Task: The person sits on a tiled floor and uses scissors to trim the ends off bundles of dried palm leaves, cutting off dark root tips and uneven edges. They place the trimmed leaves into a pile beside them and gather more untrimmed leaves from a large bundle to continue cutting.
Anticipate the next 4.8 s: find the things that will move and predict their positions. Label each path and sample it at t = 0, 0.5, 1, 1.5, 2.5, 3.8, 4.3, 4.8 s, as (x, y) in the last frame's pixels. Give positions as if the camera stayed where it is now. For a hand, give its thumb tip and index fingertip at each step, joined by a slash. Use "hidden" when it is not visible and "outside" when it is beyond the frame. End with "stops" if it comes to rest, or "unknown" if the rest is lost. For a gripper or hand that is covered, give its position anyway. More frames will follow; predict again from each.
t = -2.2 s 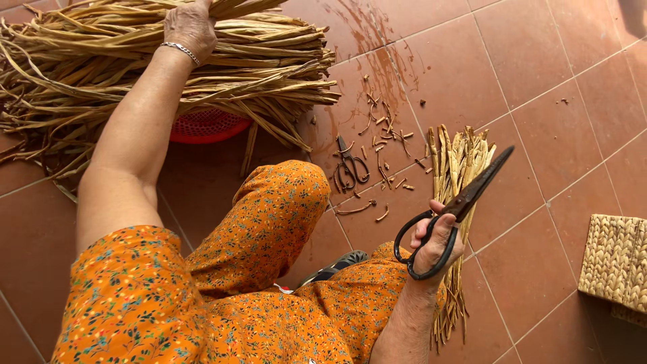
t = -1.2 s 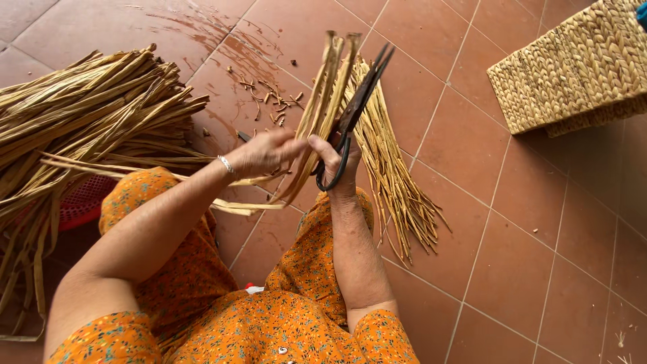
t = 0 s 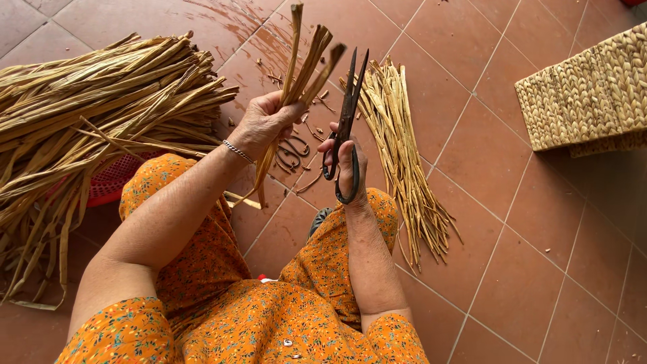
large black scissors: (345, 129) (341, 127) (343, 125) (354, 129) (340, 129) (345, 125) (360, 125) (384, 127)
small bunch of dried palm leaves: (278, 126) (275, 124) (272, 123) (272, 126) (273, 129) (273, 135) (286, 145) (301, 167)
left hand: (301, 104)/(304, 108) (302, 116)/(293, 114) (301, 119)/(292, 116) (300, 112)/(294, 113) (298, 117)/(297, 115) (291, 113)/(295, 136) (304, 123)/(311, 118) (308, 134)/(306, 134)
right hand: (350, 143)/(332, 126) (346, 143)/(333, 124) (341, 141)/(332, 133) (350, 144)/(336, 133) (340, 142)/(326, 140) (346, 142)/(330, 139) (327, 138)/(336, 125) (349, 133)/(351, 134)

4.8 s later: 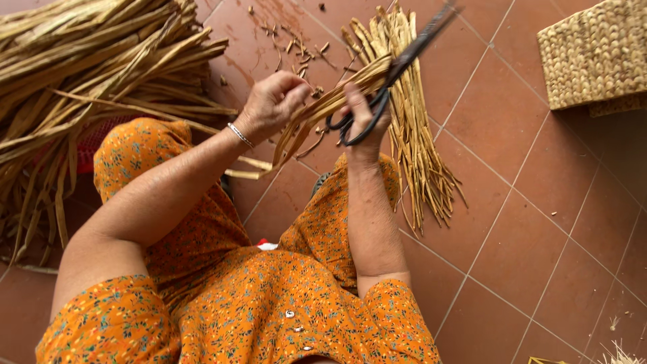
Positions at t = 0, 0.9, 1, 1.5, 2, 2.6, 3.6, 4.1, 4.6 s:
large black scissors: (389, 79) (363, 145) (348, 157) (323, 185) (340, 155) (358, 125) (356, 131) (350, 134) (348, 136)
small bunch of dried palm leaves: (298, 126) (261, 77) (265, 86) (240, 74) (222, 59) (230, 90) (225, 89) (212, 84) (207, 89)
left hand: (305, 88)/(303, 89) outside outside outside (263, 32)/(270, 36) (267, 81)/(270, 89) (260, 86)/(265, 91) (251, 76)/(255, 82) (246, 82)/(250, 85)
right hand: (350, 87)/(353, 87) (345, 176)/(347, 161) (338, 186)/(338, 169) (321, 211)/(320, 185) (331, 160)/(339, 138) (362, 148)/(352, 121) (356, 159)/(342, 140) (363, 164)/(345, 129) (349, 159)/(339, 148)

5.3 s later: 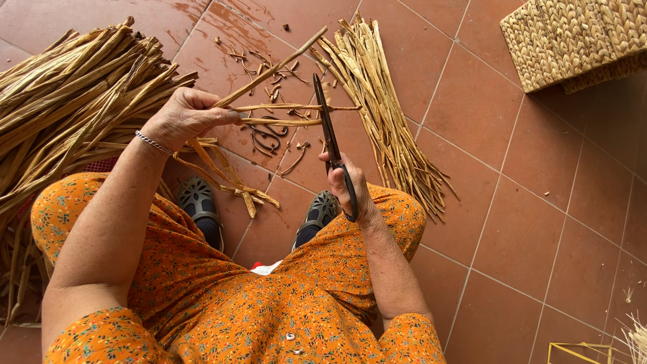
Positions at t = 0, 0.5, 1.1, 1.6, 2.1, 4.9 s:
large black scissors: (333, 147) (341, 135) (386, 137) (443, 170) (491, 245) (303, 69)
small bunch of dried palm leaves: (197, 123) (205, 135) (208, 118) (337, 109) (443, 101) hidden
left hand: (234, 115)/(238, 116) (234, 133)/(241, 133) (221, 103)/(223, 117) unknown
right hand: (337, 170)/(323, 156) (354, 153)/(333, 136) (391, 146)/(366, 142) (455, 186)/(417, 166) (500, 265)/(477, 223) (302, 79)/(297, 79)

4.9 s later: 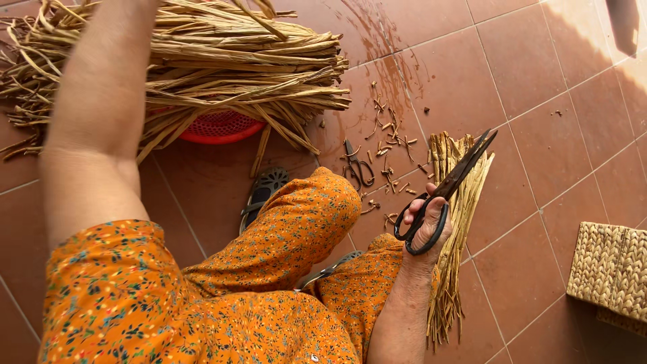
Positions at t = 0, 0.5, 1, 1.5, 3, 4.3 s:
large black scissors: (445, 190) (450, 206) (442, 209) (374, 202) (421, 219) (417, 213)
small bunch of dried palm leaves: hidden hidden (372, 225) (376, 188) (362, 175) (353, 173)
right hand: (442, 201)/(429, 187) (431, 205)/(438, 190) (412, 206)/(425, 200) (356, 213)/(376, 199) (411, 238)/(399, 209) (414, 234)/(400, 201)

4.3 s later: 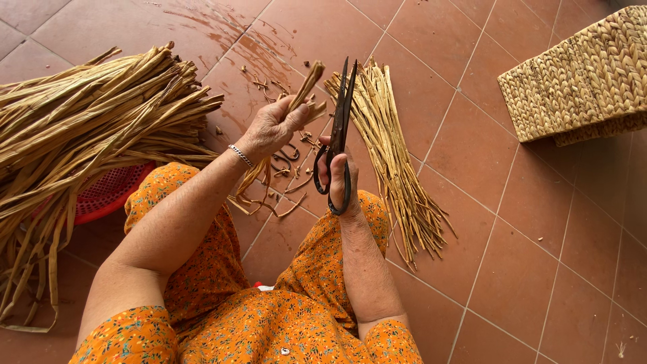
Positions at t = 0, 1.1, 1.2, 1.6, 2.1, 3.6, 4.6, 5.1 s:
large black scissors: (338, 140) (355, 139) (363, 140) (354, 140) (378, 144) (329, 203) (299, 237) (314, 211)
small bunch of dried palm leaves: (271, 142) (273, 152) (274, 155) (283, 164) (290, 171) (266, 141) (234, 131) (221, 115)
left hand: (306, 108)/(311, 103) (305, 120)/(317, 109) (305, 129)/(316, 110) (313, 142)/(317, 136) (318, 154)/(327, 135) (220, 45)/(237, 51) (183, 16)/(198, 13) (257, 78)/(267, 70)
right hand: (343, 156)/(322, 140) (346, 150)/(333, 142) (338, 146)/(343, 135) (321, 151)/(336, 135) (338, 146)/(355, 134) (316, 228)/(320, 210) (301, 257)/(299, 237) (307, 226)/(306, 202)

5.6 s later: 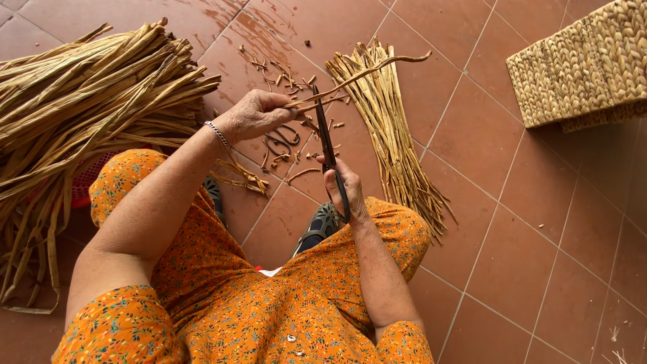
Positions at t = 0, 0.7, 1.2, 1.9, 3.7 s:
large black scissors: (329, 154) (363, 151) (375, 155) (319, 160) (490, 268)
small bunch of dried palm leaves: (248, 126) (254, 130) (246, 137) (235, 110) (441, 106)
left hand: (294, 112)/(300, 114) (294, 125)/(300, 129) (291, 141)/(295, 138) (255, 78)/(263, 77) (439, 92)/(442, 93)
right hand: (326, 171)/(321, 159) (371, 170)/(350, 145) (375, 170)/(354, 159) (338, 173)/(304, 161) (499, 295)/(466, 250)

